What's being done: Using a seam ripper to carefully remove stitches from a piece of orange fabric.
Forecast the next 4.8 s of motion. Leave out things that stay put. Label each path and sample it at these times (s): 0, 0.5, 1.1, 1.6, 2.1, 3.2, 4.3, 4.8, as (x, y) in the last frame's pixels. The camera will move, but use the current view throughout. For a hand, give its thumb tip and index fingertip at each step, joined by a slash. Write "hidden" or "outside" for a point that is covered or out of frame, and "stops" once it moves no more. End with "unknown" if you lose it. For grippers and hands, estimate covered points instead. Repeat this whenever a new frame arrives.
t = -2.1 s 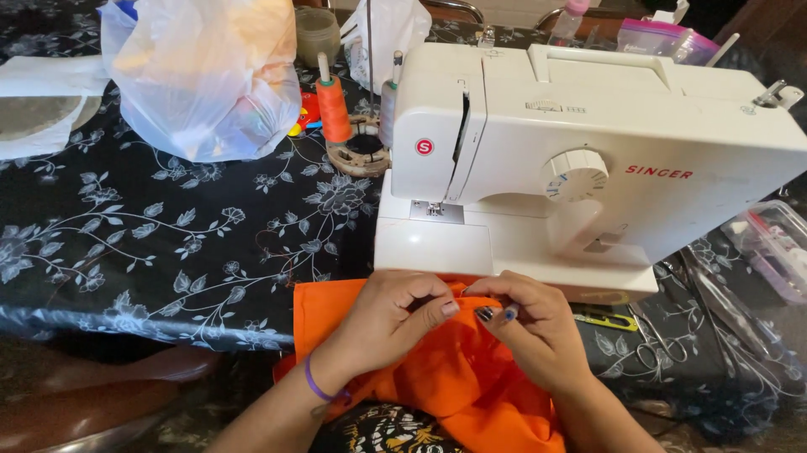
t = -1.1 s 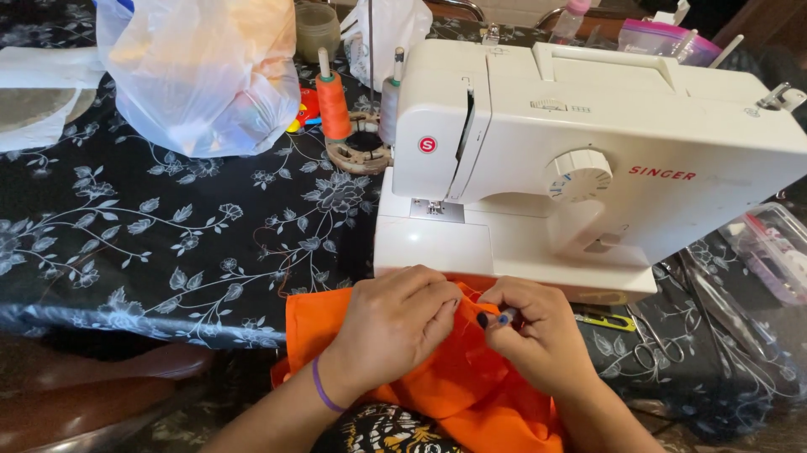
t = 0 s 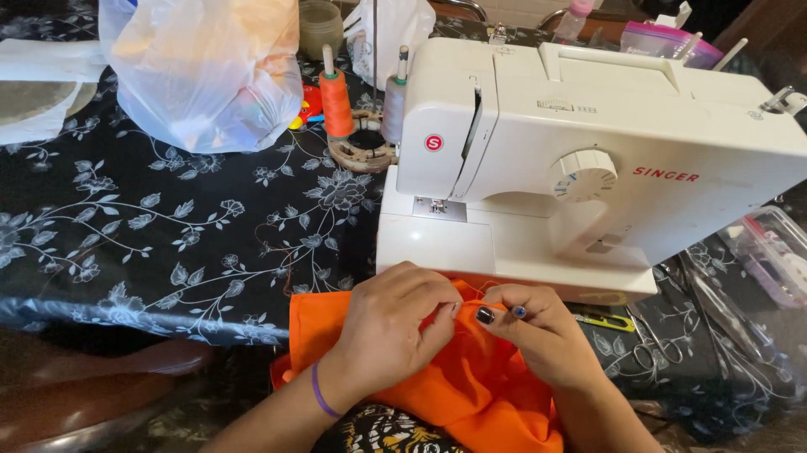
blue seam ripper: (518, 311) (520, 326) (507, 323) (529, 308) (536, 320) (492, 328) (475, 342) (470, 337)
left hand: (455, 299)/(457, 307) (447, 296)/(454, 303) (457, 301)/(457, 309) (461, 302)/(458, 307) (459, 329)/(465, 330) (466, 331)/(478, 321) (472, 348)/(481, 335) (473, 343)/(475, 329)
right hand: (483, 314)/(481, 335) (472, 327)/(510, 348) (463, 322)/(490, 348) (486, 300)/(492, 329) (487, 325)/(510, 356) (499, 327)/(504, 331) (484, 337)/(490, 350) (478, 335)/(472, 341)

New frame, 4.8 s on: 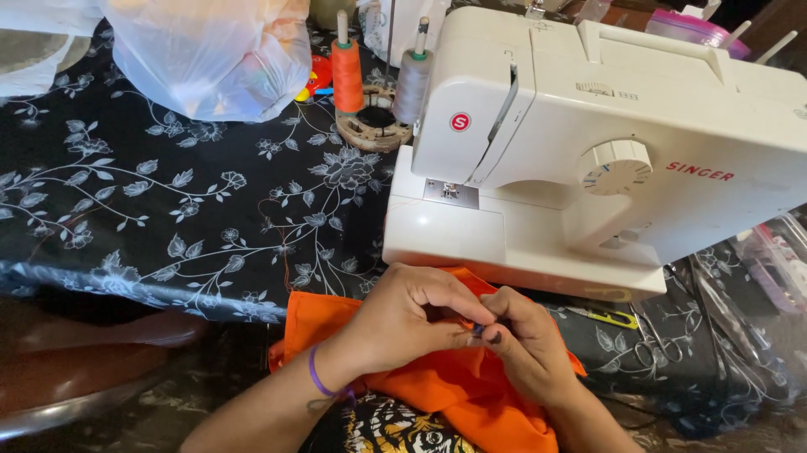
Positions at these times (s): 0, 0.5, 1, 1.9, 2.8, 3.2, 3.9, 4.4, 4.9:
blue seam ripper: (480, 330) (511, 329) (507, 321) (506, 333) (513, 301) (510, 308) (505, 295) (505, 304) (492, 335)
left hand: (486, 337)/(489, 323) (468, 324)/(488, 288) (460, 335)/(436, 325) (475, 318)/(457, 326) (474, 306)/(476, 326) (480, 315)/(468, 326) (472, 322)/(455, 312) (475, 325)/(481, 317) (466, 316)/(462, 307)
right hand: (490, 328)/(480, 333) (496, 328)/(487, 323) (487, 320)/(481, 326) (487, 321)/(483, 314) (494, 312)/(484, 317) (495, 309)/(485, 319) (483, 310)/(477, 314) (493, 321)/(483, 323) (506, 347)/(498, 347)

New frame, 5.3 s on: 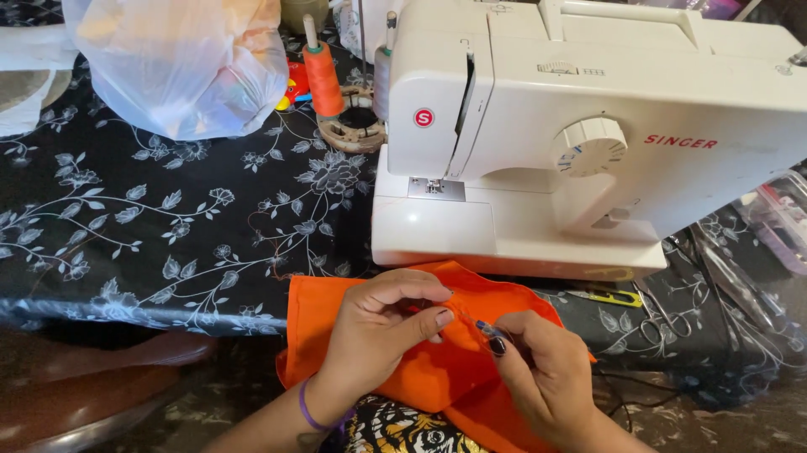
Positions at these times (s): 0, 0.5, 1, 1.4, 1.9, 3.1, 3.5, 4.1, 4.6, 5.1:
orange fabric: (439, 362) (439, 364) (435, 367) (434, 370) (433, 375) (442, 379) (434, 361) (427, 349) (429, 356) (434, 365)
blue seam ripper: (487, 328) (486, 327) (483, 330) (488, 333) (478, 328) (494, 333) (496, 312) (511, 311) (495, 302) (490, 309)
left hand: (447, 316)/(449, 297) (449, 317)/(451, 298) (452, 321)/(454, 303) (457, 326)/(457, 308) (466, 332)/(466, 316) (456, 326)/(447, 320) (441, 309)/(438, 303) (441, 306)/(463, 296) (450, 313)/(468, 283) (451, 332)/(475, 301)
right hand: (502, 341)/(495, 342) (502, 339)/(491, 344) (499, 341)/(489, 338) (505, 340)/(494, 340) (493, 335)/(479, 340) (507, 342)/(505, 343) (510, 323)/(493, 325) (528, 317)/(515, 323) (516, 305)/(501, 284) (506, 312)/(493, 297)

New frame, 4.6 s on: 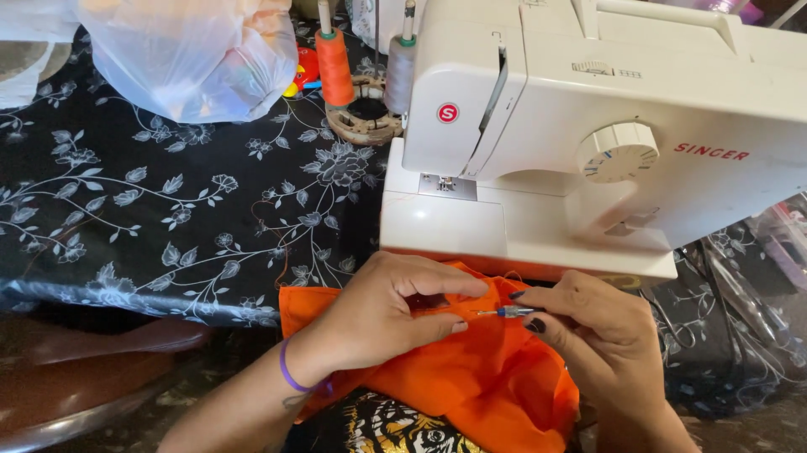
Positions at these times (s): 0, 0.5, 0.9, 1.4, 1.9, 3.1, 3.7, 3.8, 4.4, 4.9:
orange fabric: (441, 364) (446, 373) (445, 379) (441, 377) (444, 377) (448, 377) (456, 379) stops
blue seam ripper: (512, 311) (505, 318) (501, 329) (486, 346) (512, 323) (498, 342) (502, 342) (501, 343) (516, 330) (517, 331)
left hand: (465, 320)/(485, 290) (465, 340)/(492, 310) (461, 356)/(492, 323) (463, 349)/(483, 334) (458, 354)/(490, 309) (437, 330)/(492, 318) (429, 339)/(495, 321) (429, 339)/(496, 325) (465, 336)/(494, 320) (460, 312)/(493, 313)
right hand: (535, 316)/(518, 292) (524, 322)/(509, 305) (518, 329)/(500, 324) (497, 350)/(481, 340) (528, 327)/(512, 315) (513, 348)/(502, 331) (518, 348)/(511, 330) (518, 351)/(511, 333) (531, 329)/(526, 316) (541, 322)/(528, 318)

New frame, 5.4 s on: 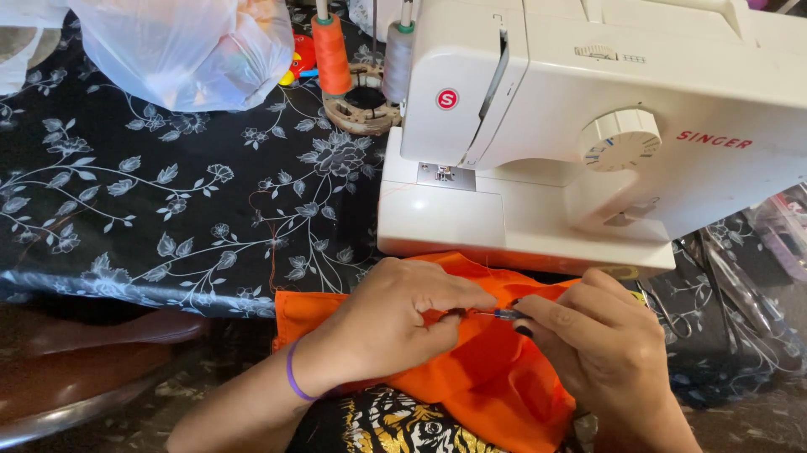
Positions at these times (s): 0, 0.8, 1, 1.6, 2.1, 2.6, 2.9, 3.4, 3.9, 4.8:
orange fabric: (456, 369) (446, 358) (445, 363) (446, 372) (442, 362) (448, 362) (450, 367) (457, 368) (463, 372) (469, 375)
blue seam ripper: (507, 313) (508, 318) (509, 320) (504, 320) (540, 319) (531, 319) (534, 318) (554, 307) (543, 307) (548, 312)
left hand: (455, 312)/(495, 307) (451, 305)/(488, 295) (444, 316)/(491, 292) (448, 328)/(497, 303) (459, 324)/(490, 294) (466, 303)/(485, 271) (465, 303)/(487, 273) (475, 307)/(483, 306) (473, 303)/(454, 331) (481, 298)/(475, 321)
right hand: (522, 316)/(521, 303) (536, 312)/(518, 302) (528, 318)/(519, 305) (522, 321)/(511, 310) (565, 303)/(545, 332) (485, 316)/(522, 338) (484, 319)/(521, 338) (496, 317)/(531, 335) (490, 320)/(521, 335) (503, 322)/(528, 339)

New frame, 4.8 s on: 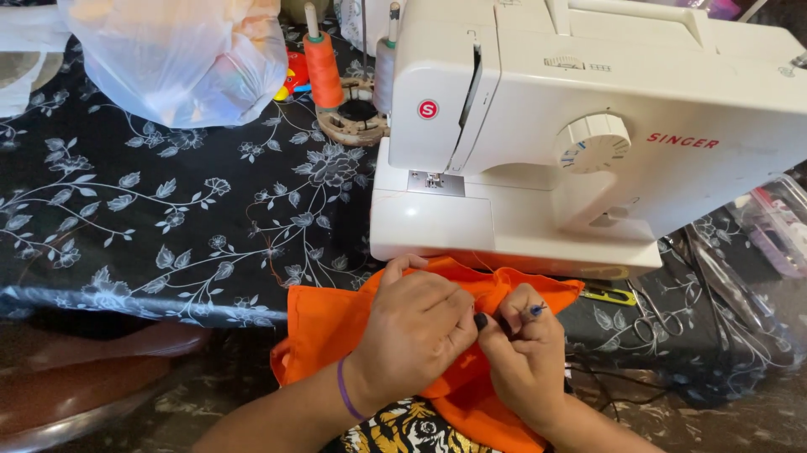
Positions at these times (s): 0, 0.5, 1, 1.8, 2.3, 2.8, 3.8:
orange fabric: (459, 374) (447, 367) (445, 369) (437, 370) (440, 369) (432, 373) (433, 374)
blue seam ripper: (535, 311) (532, 294) (501, 306) (496, 314) (499, 314) (487, 319) (525, 366)
left hand: (467, 297)/(462, 320) (464, 306)/(469, 318) (447, 309)/(447, 319) (438, 321)/(433, 335) (439, 321)/(437, 336) (449, 328)/(450, 337) (458, 319)/(454, 332)
right hand: (492, 322)/(516, 337) (488, 315)/(518, 327) (517, 279)/(539, 316) (508, 303)/(520, 306) (513, 302)/(522, 301) (505, 307)/(498, 311) (456, 363)/(523, 361)

